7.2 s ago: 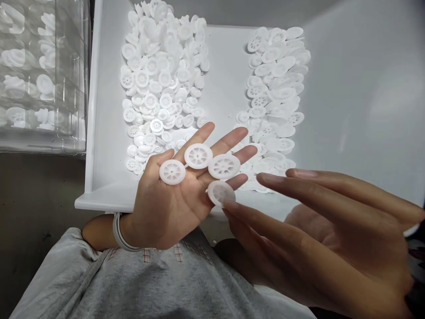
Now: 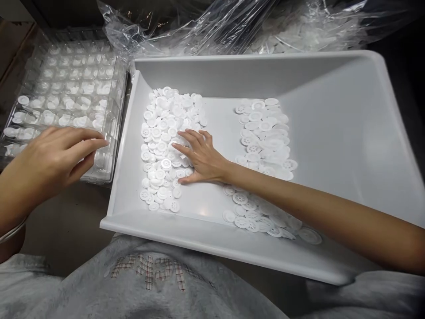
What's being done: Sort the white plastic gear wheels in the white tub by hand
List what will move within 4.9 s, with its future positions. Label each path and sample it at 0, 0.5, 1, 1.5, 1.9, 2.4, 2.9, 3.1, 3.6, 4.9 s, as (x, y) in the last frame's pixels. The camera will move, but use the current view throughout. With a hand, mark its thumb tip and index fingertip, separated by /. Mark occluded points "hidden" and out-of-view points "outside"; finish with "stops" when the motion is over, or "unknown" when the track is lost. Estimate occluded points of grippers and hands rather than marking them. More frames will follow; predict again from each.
left hand: (93, 155)/(104, 145) (118, 200)/(139, 199) (137, 204)/(157, 204) (142, 206)/(163, 206) (153, 205)/(169, 205) (212, 177)/(209, 183) (204, 160)/(203, 157) (218, 158)/(218, 155) (229, 153)/(223, 156) (196, 188)/(229, 181)
right hand: (177, 184)/(170, 145) (172, 170)/(166, 153) (168, 168)/(169, 156) (171, 174)/(163, 161) (229, 180)/(228, 139) (229, 181)/(229, 150) (230, 157)/(229, 147) (227, 161)/(235, 153) (233, 165)/(242, 158) (176, 213)/(175, 223)

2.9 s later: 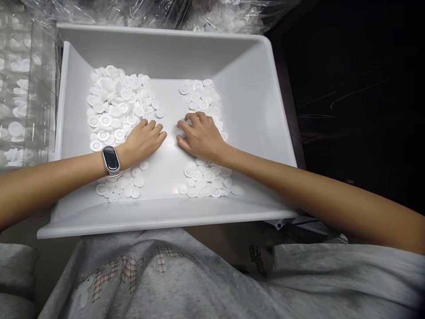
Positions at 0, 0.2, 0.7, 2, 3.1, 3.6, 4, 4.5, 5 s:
left hand: (157, 142)/(156, 139) (168, 137)/(168, 135) (175, 132)/(173, 135) (137, 168)/(170, 156) (131, 164)/(158, 149) (128, 165)/(150, 147) (129, 163)/(153, 148) (128, 165)/(152, 148) (127, 166)/(150, 150)
right hand: (178, 135)/(178, 127) (177, 140)/(183, 131) (183, 142)/(189, 135) (116, 197)/(121, 206) (153, 171)/(141, 172) (161, 170)/(148, 173) (166, 179)/(150, 178) (162, 162)/(164, 165) (154, 183)/(155, 174)

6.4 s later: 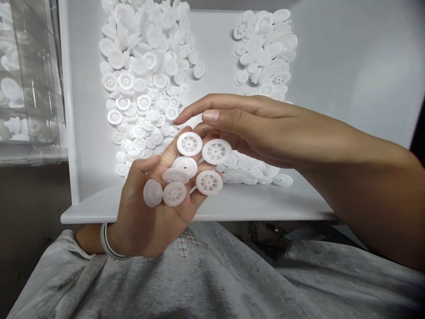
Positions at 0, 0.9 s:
white spoked plastic gear wheel: (189, 144) (127, 103)
right hand: (194, 115)/(174, 128) (133, 101)/(130, 100)

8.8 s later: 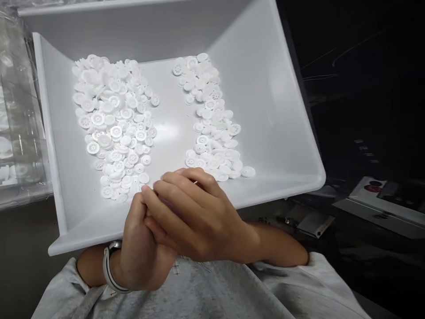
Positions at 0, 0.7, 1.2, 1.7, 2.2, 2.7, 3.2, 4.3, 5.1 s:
handful of white plastic gear wheels: (205, 167) (205, 167) (205, 167) (198, 176) (199, 180) (199, 171) (124, 185) (120, 188) (119, 183)
left hand: (160, 185)/(187, 175) (115, 177)/(119, 162) (97, 188)/(80, 191) (110, 204)/(89, 203) (111, 204)/(89, 210) (108, 183)/(98, 183) (140, 168)/(152, 162) (139, 166)/(164, 140) (144, 167)/(162, 142)
right hand: (149, 215)/(142, 191) (224, 141)/(230, 151) (213, 163)/(212, 150) (197, 182)/(196, 182) (198, 185)/(205, 191) (195, 178)/(201, 178) (136, 216)/(133, 200) (162, 166)/(152, 169) (166, 170)/(151, 161)

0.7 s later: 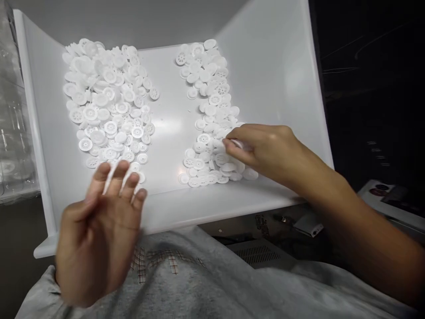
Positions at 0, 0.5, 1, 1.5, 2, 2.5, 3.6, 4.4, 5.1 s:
handful of white plastic gear wheels: (205, 173) (205, 173) (195, 177) (195, 183) (195, 176) (105, 196) (97, 201) (97, 195) (106, 197)
left hand: (99, 183)/(104, 166) (77, 196)/(57, 199) (89, 215)/(64, 215) (88, 217)/(66, 221) (91, 188)/(81, 188) (131, 170)/(144, 164) (128, 170)/(158, 141) (132, 171)/(154, 143) (124, 168)/(161, 143)
right hand: (226, 142)/(232, 152) (213, 165)/(213, 150) (195, 183)/(194, 182) (195, 187)/(202, 192) (192, 181)/(198, 180) (121, 226)/(121, 205) (153, 170)/(140, 175) (158, 174)/(139, 167) unknown

